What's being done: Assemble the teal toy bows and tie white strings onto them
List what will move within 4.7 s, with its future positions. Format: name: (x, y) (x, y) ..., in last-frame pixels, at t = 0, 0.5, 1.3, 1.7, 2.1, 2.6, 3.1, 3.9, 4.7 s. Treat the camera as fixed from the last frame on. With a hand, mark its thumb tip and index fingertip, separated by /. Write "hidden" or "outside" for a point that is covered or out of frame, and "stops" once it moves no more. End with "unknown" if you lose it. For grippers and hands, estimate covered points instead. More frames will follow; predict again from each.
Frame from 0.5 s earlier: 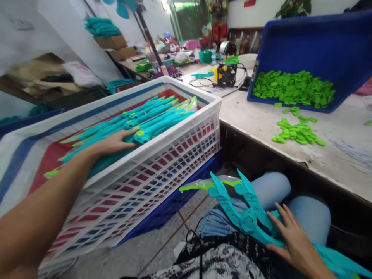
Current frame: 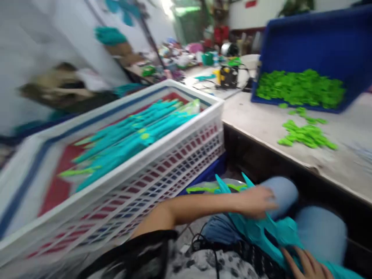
teal toy bow: (280, 229) (288, 202) (284, 202) (283, 203) (283, 199) (282, 197) (281, 200) (286, 202) (288, 199)
small green plastic cap: hidden hidden (298, 150) (317, 162) (290, 199) (286, 199) (284, 202) (288, 203) hidden
small green plastic cap: hidden hidden (277, 138) (277, 138) (277, 138) (277, 138) (277, 138) (277, 138) (297, 151)
left hand: (263, 213)/(270, 211) (286, 208)/(282, 193) (287, 202)/(291, 184) (289, 196)/(292, 187) (291, 193)/(293, 194) (296, 195)/(291, 195) (295, 197)/(292, 193) (291, 194)/(293, 187) (293, 195)/(292, 193)

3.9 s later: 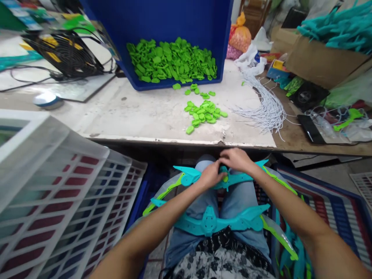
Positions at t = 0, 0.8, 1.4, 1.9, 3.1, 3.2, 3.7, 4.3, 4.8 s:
teal toy bow: (209, 222) (209, 222) (209, 222) (209, 222) (209, 222) (209, 222) (212, 217) (228, 210) (228, 211)
small green plastic cap: (226, 179) hidden hidden hidden (219, 172) stops
small green plastic cap: (190, 129) (208, 139) (227, 176) (226, 180) hidden hidden hidden hidden hidden
small green plastic cap: hidden hidden hidden hidden hidden hidden (211, 121) (235, 140) (229, 210)
left hand: (224, 173)/(223, 164) (224, 176)/(224, 171) (231, 171)/(226, 173) (232, 176)/(223, 173) (216, 185)/(223, 172) (214, 192)/(218, 182) (201, 231)/(214, 211) (224, 210)/(226, 194) (229, 209)/(228, 207)
right hand: (219, 159)/(219, 159) (209, 144)/(207, 138) (229, 181)/(226, 176) (226, 181)/(227, 166) (285, 146)/(286, 141) (265, 146)/(263, 143) (213, 121)/(211, 118) (234, 144)/(231, 141) (230, 219)/(227, 211)

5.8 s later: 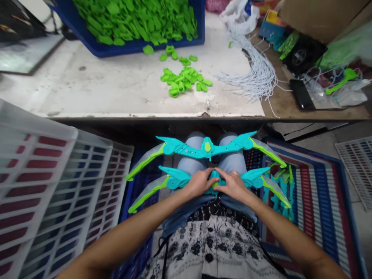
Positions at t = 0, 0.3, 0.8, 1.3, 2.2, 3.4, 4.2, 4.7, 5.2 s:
teal toy bow: (215, 181) (215, 183) (216, 181) (218, 174) (219, 179) (202, 175) (199, 175) (205, 176) (212, 176)
small green plastic cap: (215, 184) (217, 184) (216, 176) hidden hidden (201, 173) (200, 174) (206, 175) (214, 175)
small green plastic cap: hidden hidden (222, 104) (225, 111) (220, 182) hidden hidden hidden hidden
white string: hidden hidden hidden hidden hidden (272, 106) (279, 137) (278, 139) (273, 138)
left hand: (217, 178)/(216, 170) (214, 196)/(218, 177) (215, 191)/(215, 180) (220, 169)/(214, 172) (222, 181)/(216, 178) (198, 185)/(210, 178) (269, 189)/(272, 188) (275, 190)/(278, 192) (280, 191)/(279, 194)
right hand: (215, 187)/(214, 169) (214, 104)/(211, 103) (220, 98)/(217, 101) (223, 114)/(222, 111) (219, 188)/(219, 179) (277, 117)/(275, 116) (289, 192)/(284, 191) (287, 192)/(281, 189) (281, 190)/(280, 186)

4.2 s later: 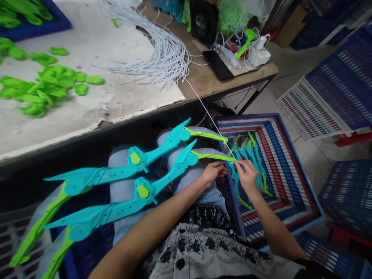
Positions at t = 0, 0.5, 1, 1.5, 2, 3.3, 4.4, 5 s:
teal toy bow: (143, 193) (143, 193) (143, 192) (145, 194) (143, 209) stops
small green plastic cap: (143, 191) (143, 192) (143, 191) (145, 192) (144, 207) stops
white string: (209, 115) (209, 117) (207, 118) (182, 199) (181, 201) hidden (129, 252) (129, 252)
white string: hidden hidden hidden (205, 93) (205, 93) (211, 105) (175, 152) (156, 174)
left hand: (224, 167)/(227, 164) (230, 165)/(232, 165) (233, 164)/(232, 167) (117, 235)/(118, 244) (110, 232)/(119, 220) (222, 148)/(224, 147) (101, 159)/(97, 170) outside/(15, 233)
right hand: (236, 163)/(234, 163) (235, 162)/(232, 162) (232, 163)/(230, 160) (233, 169)/(238, 155) (217, 121)/(216, 119) (229, 141)/(227, 143) (224, 146)/(229, 132) (203, 139)/(203, 129)

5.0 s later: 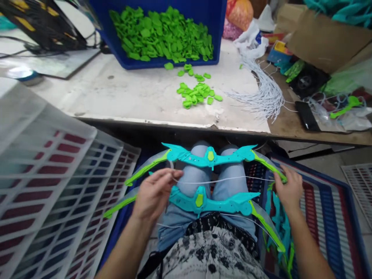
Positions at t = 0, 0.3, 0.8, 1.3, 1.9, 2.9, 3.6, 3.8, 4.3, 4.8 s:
teal toy bow: (210, 158) (210, 157) (218, 159) (215, 159) (204, 160) (186, 175) (206, 171) (205, 170) (208, 170) (212, 171)
small green plastic cap: (210, 156) hidden hidden hidden hidden hidden (206, 165) (205, 166) (208, 166) (212, 167)
white string: (227, 179) (235, 179) (193, 171) (190, 163) (189, 163) (141, 147) (217, 184) (217, 184) (222, 190) (226, 199)
left hand: (172, 173)/(171, 173) (197, 179)/(195, 177) (148, 148)/(152, 152) (144, 134)/(149, 139) (145, 134)/(148, 134) (137, 134)/(149, 140) (140, 145)/(146, 146) (139, 142)/(139, 146) (150, 148)/(151, 147) (152, 154)/(157, 154)
right hand: (271, 172)/(272, 163) (194, 167)/(188, 154) (208, 159)/(201, 151) (208, 158)/(201, 151) (184, 141)/(179, 134) (134, 149)/(136, 150) (146, 144)/(137, 142) (144, 145)/(132, 138) (150, 144)/(149, 148) (157, 151)/(156, 155)

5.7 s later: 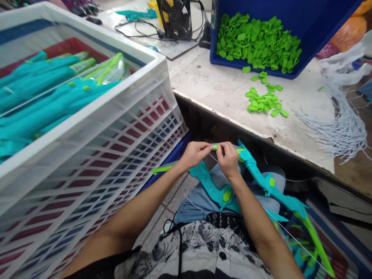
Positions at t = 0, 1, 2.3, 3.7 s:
teal toy bow: (270, 184) (263, 189) stops
teal toy bow: (227, 198) (235, 213) (242, 220) (236, 220)
small green plastic cap: (272, 182) (263, 188) stops
white string: (193, 204) (219, 234) (199, 224) (215, 204)
white string: (282, 227) (208, 161) stops
left hand: (214, 148)/(216, 150) (175, 183)/(179, 180) (167, 160)/(166, 163) (179, 153)/(178, 153)
right hand: (218, 146)/(216, 150) (185, 175)/(180, 164) (191, 179)/(189, 166) (205, 121)/(206, 125)

